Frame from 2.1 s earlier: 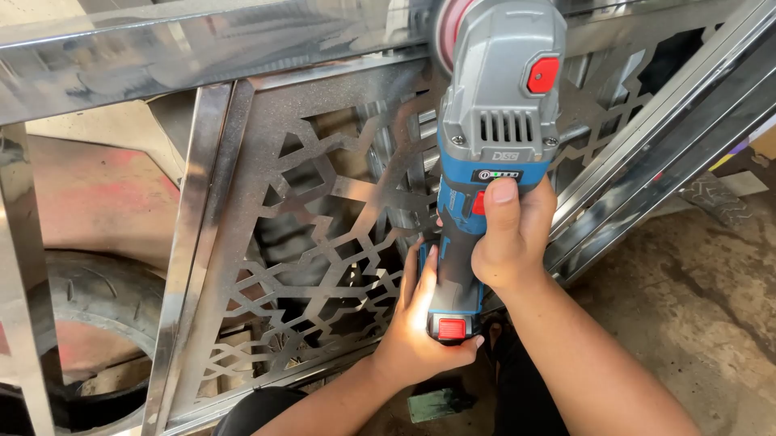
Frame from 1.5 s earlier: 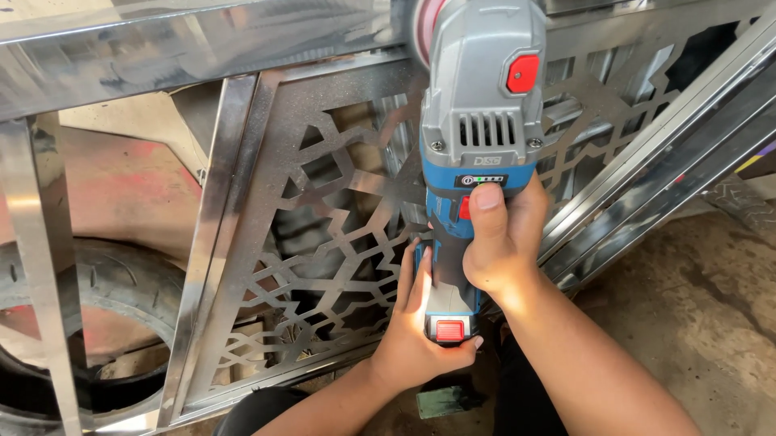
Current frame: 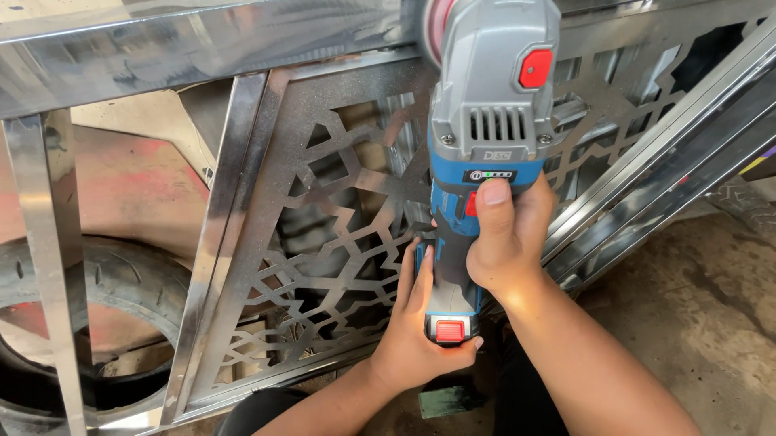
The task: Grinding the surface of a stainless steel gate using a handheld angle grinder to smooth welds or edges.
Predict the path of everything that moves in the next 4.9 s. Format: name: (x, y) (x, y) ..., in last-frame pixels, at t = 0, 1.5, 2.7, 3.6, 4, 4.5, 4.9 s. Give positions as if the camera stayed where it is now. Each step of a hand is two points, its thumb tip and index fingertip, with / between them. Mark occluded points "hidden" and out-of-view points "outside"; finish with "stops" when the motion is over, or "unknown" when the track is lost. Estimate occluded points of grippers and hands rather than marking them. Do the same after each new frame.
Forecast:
blue and grey cordless angle grinder: (477, 170) (488, 166) (463, 174) (510, 161) (527, 157) (545, 155) (555, 156)
left hand: (479, 343)/(427, 246) (478, 348)/(431, 249) (475, 346)/(419, 252) (497, 343)/(450, 244) (505, 340)/(460, 242) (515, 338)/(472, 238) (520, 341)/(479, 241)
right hand: (494, 187)/(472, 170) (507, 180)/(477, 158) (479, 190)/(458, 161) (535, 170)/(496, 165) (551, 167)/(510, 156) (571, 162)/(526, 154) (587, 168)/(538, 154)

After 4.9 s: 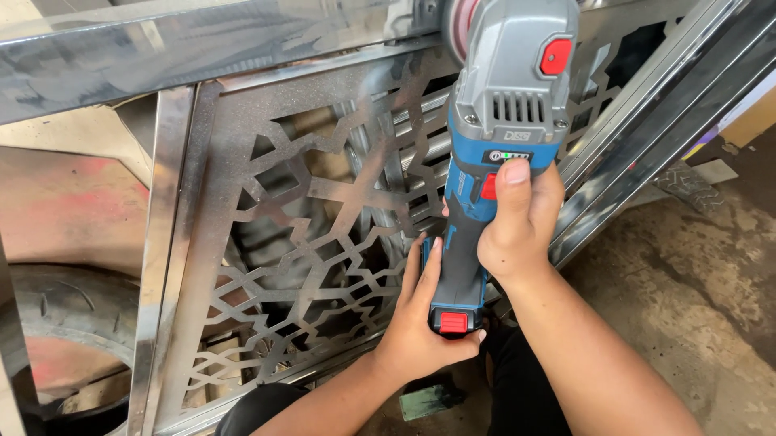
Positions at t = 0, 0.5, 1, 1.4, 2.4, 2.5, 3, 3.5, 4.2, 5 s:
blue and grey cordless angle grinder: (495, 155) (465, 167) (467, 162) (478, 158) (471, 158) (474, 156) (436, 171) (474, 153) (440, 165) (496, 148)
left hand: (481, 336)/(434, 241) (469, 336)/(414, 247) (469, 334)/(416, 245) (474, 334)/(423, 242) (472, 334)/(418, 243) (475, 335)/(423, 242) (465, 334)/(402, 250) (473, 330)/(418, 240) (460, 332)/(398, 248) (477, 328)/(435, 233)
right hand: (513, 166)/(476, 154) (481, 179)/(449, 172) (482, 171)/(444, 174) (493, 167)/(454, 164) (487, 167)/(455, 157) (489, 166)/(457, 163) (451, 186)/(431, 166) (492, 163)/(461, 152) (455, 180)/(435, 158) (515, 154)/(476, 157)

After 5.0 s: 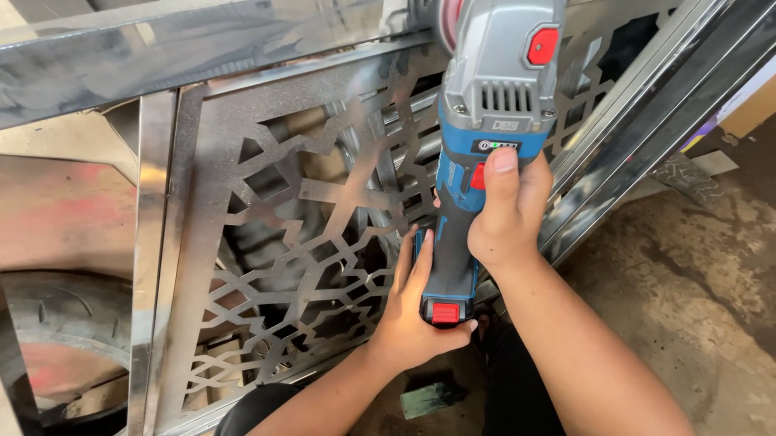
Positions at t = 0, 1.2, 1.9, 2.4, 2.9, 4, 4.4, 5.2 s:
blue and grey cordless angle grinder: (485, 145) (481, 155) (466, 149) (492, 140) (467, 153) (555, 146) (548, 141) (546, 137)
right hand: (501, 152)/(464, 155) (498, 152)/(458, 154) (499, 150)/(451, 150) (523, 140)/(455, 150) (512, 154)/(452, 155) (611, 149)/(543, 133) (622, 155)/(542, 118) (591, 146)/(497, 140)

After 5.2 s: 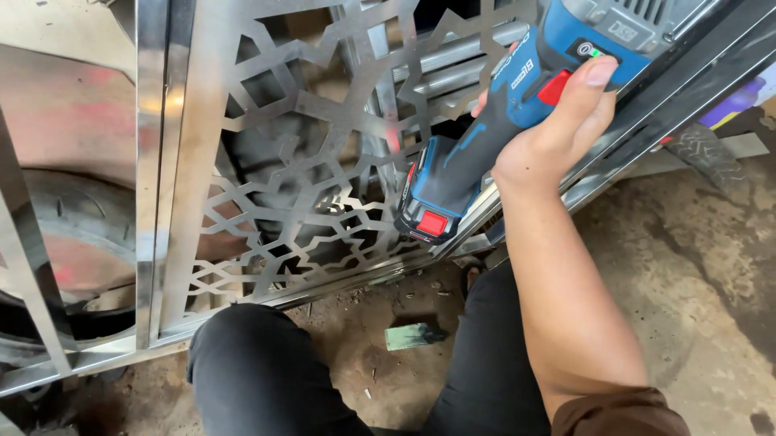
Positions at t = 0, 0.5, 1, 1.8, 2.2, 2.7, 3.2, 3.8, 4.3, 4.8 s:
blue and grey cordless angle grinder: (560, 63) (540, 65) (551, 71) (557, 64) (531, 70) (485, 77) (498, 71) (508, 62) (472, 73) (493, 62)
right hand: (604, 70)/(511, 68) (576, 71)/(502, 75) (580, 81)/(515, 65) (582, 72)/(517, 71) (551, 75)/(528, 48) (501, 84)/(478, 83) (527, 66)/(492, 96) (531, 60)/(492, 74) (488, 74)/(461, 87) (513, 62)/(473, 86)

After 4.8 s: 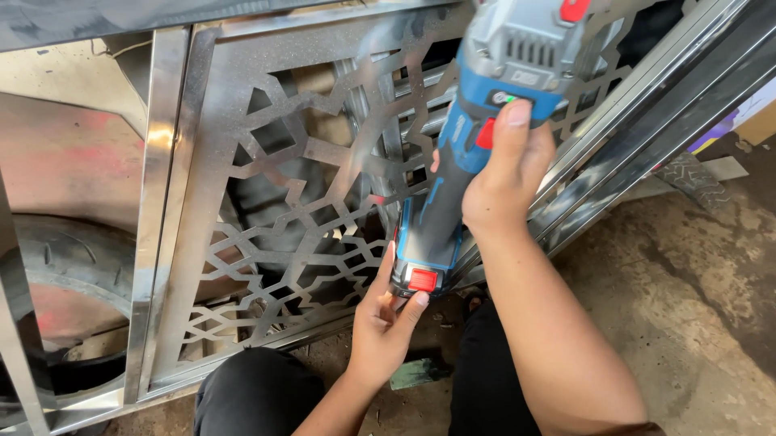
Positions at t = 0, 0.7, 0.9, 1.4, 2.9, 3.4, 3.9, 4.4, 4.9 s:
blue and grey cordless angle grinder: (495, 103) (493, 111) (488, 108) (497, 99) (473, 94) (461, 98) (484, 88) (478, 90) (451, 96)
left hand: (422, 297)/(390, 243) (431, 299)/(402, 248) (432, 301)/(402, 247) (435, 301)/(408, 246) (417, 288)/(395, 243) (413, 292)/(397, 249) (413, 290)/(391, 243) (410, 292)/(389, 245) (396, 292)/(379, 247)
right hand: (520, 107)/(478, 126) (513, 115)/(487, 133) (509, 116)/(484, 126) (515, 105)/(490, 117) (499, 115)/(464, 93) (482, 118)/(455, 96) (502, 106)/(456, 107) (496, 109)/(465, 98) (467, 113)/(443, 95)

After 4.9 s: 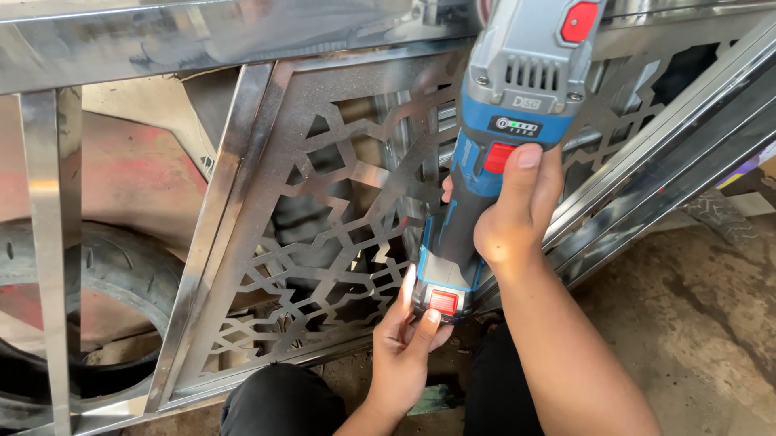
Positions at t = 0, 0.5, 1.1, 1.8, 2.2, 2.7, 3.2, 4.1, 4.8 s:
blue and grey cordless angle grinder: (501, 128) (488, 132) (470, 135) (467, 138) (447, 143) (486, 135) (451, 139) (442, 141) (441, 140)
left hand: (433, 313)/(414, 267) (431, 316)/(413, 273) (425, 317)/(402, 275) (424, 318)/(402, 277) (420, 325)/(394, 284) (429, 319)/(406, 277) (421, 320)/(396, 280) (417, 309)/(394, 269) (416, 309)/(391, 271)
right hand: (529, 148)/(497, 128) (511, 152)/(482, 131) (485, 157)/(460, 133) (482, 159)/(459, 128) (457, 166)/(437, 135) (505, 154)/(467, 127) (459, 163)/(439, 130) (442, 169)/(437, 137) (444, 165)/(434, 140)

